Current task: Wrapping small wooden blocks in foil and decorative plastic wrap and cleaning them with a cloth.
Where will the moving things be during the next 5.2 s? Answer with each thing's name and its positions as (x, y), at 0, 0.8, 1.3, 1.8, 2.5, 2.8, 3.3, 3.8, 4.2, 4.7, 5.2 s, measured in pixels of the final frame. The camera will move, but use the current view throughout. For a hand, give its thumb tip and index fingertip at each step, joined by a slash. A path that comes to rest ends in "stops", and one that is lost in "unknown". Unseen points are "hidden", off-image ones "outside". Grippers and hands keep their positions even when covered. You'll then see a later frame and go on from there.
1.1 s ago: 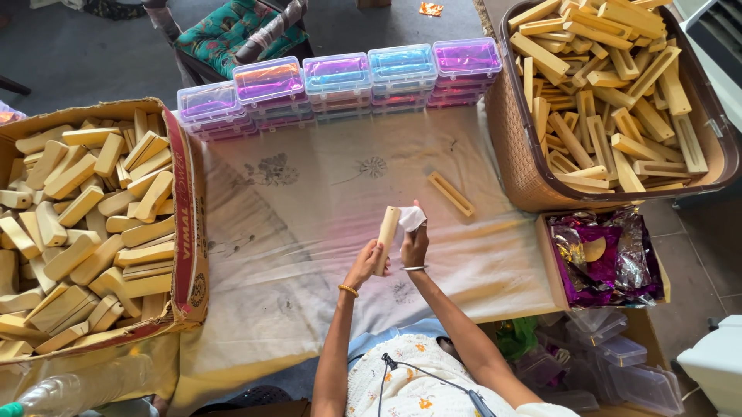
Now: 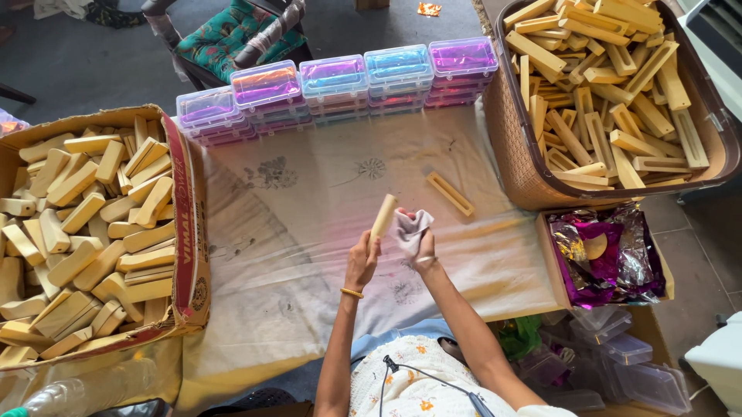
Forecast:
slotted wooden block: (379, 225) (412, 223) (409, 228) (399, 218) (372, 243) (378, 243) (388, 241) (385, 246) (379, 243) stops
white cloth: (412, 229) (407, 228) (401, 234) (392, 236) (378, 245) (400, 224) (411, 226) (366, 239) (407, 229) (391, 238) (397, 235)
left hand: (378, 236)/(378, 234) (394, 249)/(389, 242) (385, 247)/(392, 268) (386, 249)/(381, 260) (366, 246)/(367, 231) (360, 241)/(357, 235) (373, 245)/(367, 239) (356, 246)/(357, 242) stops
right hand: (424, 214)/(413, 215) (418, 212)/(407, 220) (414, 216)/(406, 225) (397, 220)/(390, 231) (374, 253)/(375, 237) (390, 235)/(392, 236) (408, 229)/(411, 229) (365, 256)/(366, 239) (399, 240)/(393, 237) (385, 247)/(382, 246) (393, 244)/(388, 241)

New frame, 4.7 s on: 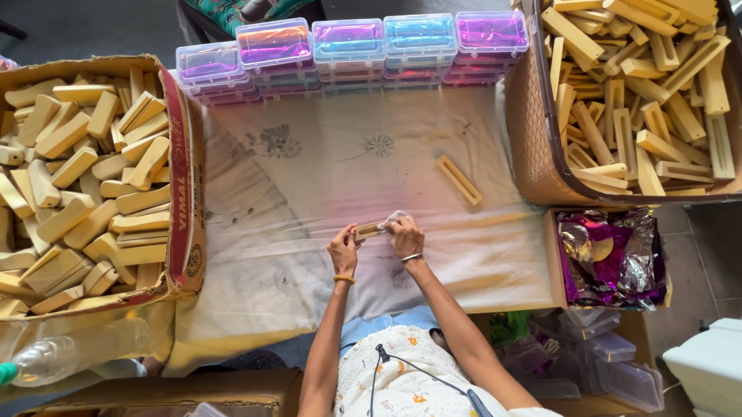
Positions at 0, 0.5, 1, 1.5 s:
slotted wooden block: (373, 229) (376, 227) (391, 231) (395, 221)
left hand: (354, 228)/(356, 222) (352, 228)/(354, 223) (357, 233)/(369, 230) (367, 233)/(374, 234)
right hand: (386, 228)/(383, 227) (394, 225)/(389, 223) (382, 240)/(380, 224) (374, 258)/(368, 233)

